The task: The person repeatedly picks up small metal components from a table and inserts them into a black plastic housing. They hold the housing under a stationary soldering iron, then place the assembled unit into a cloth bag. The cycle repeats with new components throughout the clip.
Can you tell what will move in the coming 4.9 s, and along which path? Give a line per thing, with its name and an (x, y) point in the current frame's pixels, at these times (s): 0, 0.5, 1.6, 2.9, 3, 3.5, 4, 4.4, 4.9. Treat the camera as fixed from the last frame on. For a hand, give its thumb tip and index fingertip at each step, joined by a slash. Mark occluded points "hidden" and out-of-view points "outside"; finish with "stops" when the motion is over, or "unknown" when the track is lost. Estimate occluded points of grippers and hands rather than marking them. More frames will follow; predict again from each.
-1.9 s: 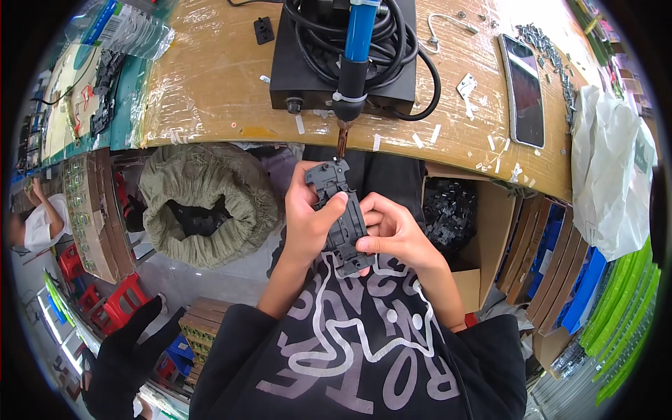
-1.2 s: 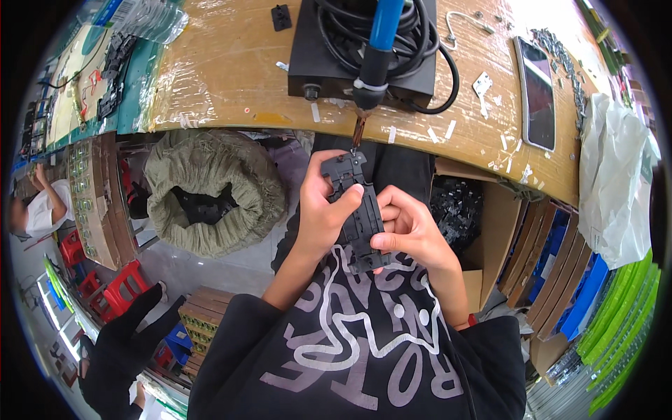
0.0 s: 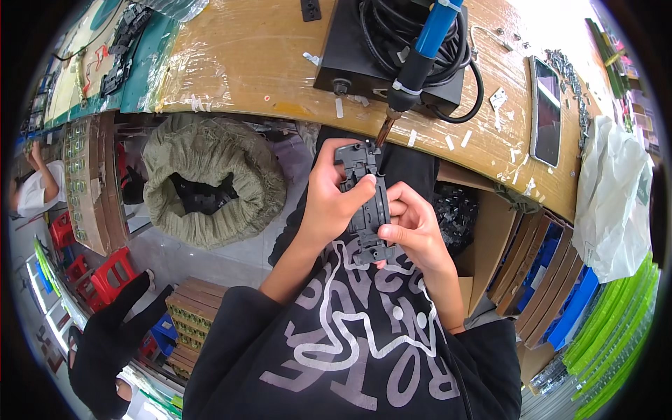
left hand: (371, 178)/(358, 149) (374, 180)/(365, 160) (376, 177)/(363, 159) (239, 155)/(245, 154) (202, 164)/(206, 163) (216, 177)/(212, 169) (234, 188)/(226, 178) (234, 194)/(225, 191) (160, 203)/(158, 207)
right hand: (380, 229)/(382, 208) (380, 231)/(382, 208) (386, 230)/(385, 207) (451, 203)/(453, 203) (452, 217)/(455, 218) (548, 226)/(557, 225) (565, 105)/(568, 104) (585, 149)/(588, 143) (565, 199)/(569, 187)

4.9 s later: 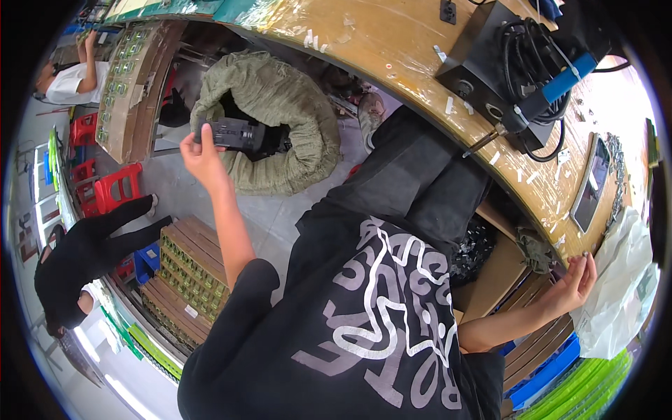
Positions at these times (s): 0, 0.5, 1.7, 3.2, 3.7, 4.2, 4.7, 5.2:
black plastic housing: (230, 133) (418, 222) (443, 218) (419, 219) (430, 205) (431, 204) stops
left hand: (211, 126)/(206, 130) (426, 212)/(424, 182) (421, 214)/(391, 191) (432, 189)/(435, 183) (444, 170)/(443, 164) (444, 170)/(444, 162) (443, 170)/(444, 158) (443, 167)/(443, 157)
right hand: (582, 262)/(588, 253) (475, 252)/(490, 248) (486, 245)/(497, 246) (462, 219)/(475, 200) (443, 231)/(448, 205) (443, 228)/(448, 203) (441, 226)/(445, 201) (442, 222)/(446, 200)

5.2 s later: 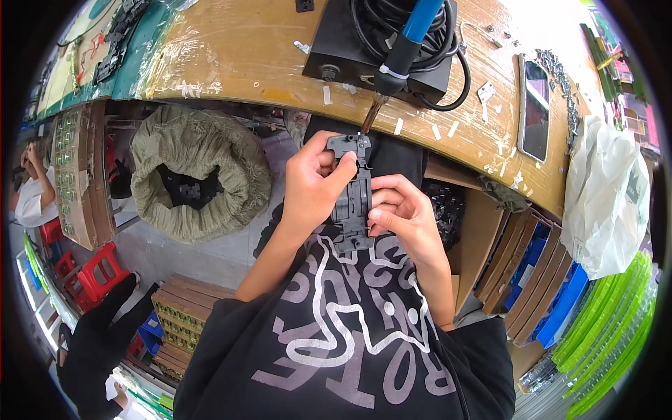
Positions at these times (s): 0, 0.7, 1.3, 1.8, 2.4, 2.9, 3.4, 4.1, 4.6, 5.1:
black plastic housing: (351, 193) (348, 189) (348, 194) (345, 191) (349, 191) (360, 206) hidden hidden hidden hidden
left hand: (353, 156)/(350, 145) (346, 150)/(345, 141) (348, 154)/(346, 144) (344, 151)/(343, 140) (346, 152)/(344, 142) (357, 175)/(363, 171) (200, 180)/(201, 180) (217, 178)/(211, 174) (221, 179)/(210, 171) (204, 191)/(191, 178)
right hand: (372, 211)/(370, 186) (369, 209)/(368, 183) (373, 211)/(369, 186) (369, 208)/(366, 185) (371, 207)/(367, 183) (378, 224)/(373, 203) (442, 221)/(443, 220) (559, 102)/(563, 96) (547, 93)/(550, 88) (547, 84)/(550, 83)

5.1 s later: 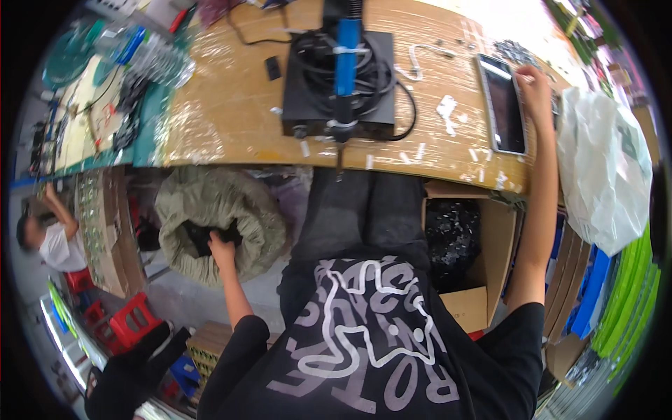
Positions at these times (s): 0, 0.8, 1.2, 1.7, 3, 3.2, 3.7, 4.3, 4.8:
black plastic housing: hidden (203, 240) (301, 213) (343, 236) (355, 264) (355, 265) (367, 266) (350, 269) (344, 233)
small metal pin: hidden hidden (509, 160) (406, 220) (415, 234) (413, 235) (421, 236) hidden hidden
left hand: (227, 240)/(214, 230) (193, 239)/(196, 235) (300, 227)/(292, 202) (356, 254)/(330, 240) (372, 282)/(337, 271) (372, 283)/(337, 271) (370, 272)/(359, 251) (355, 243)/(366, 226) (341, 212)/(345, 194)
right hand: (519, 75)/(522, 71) (556, 137)/(558, 125) (509, 163)/(512, 153) (407, 223)/(417, 214) (414, 233)/(425, 227) (414, 233)/(426, 228) (419, 238)/(415, 232) (377, 227)/(374, 208) (357, 253)/(354, 228)

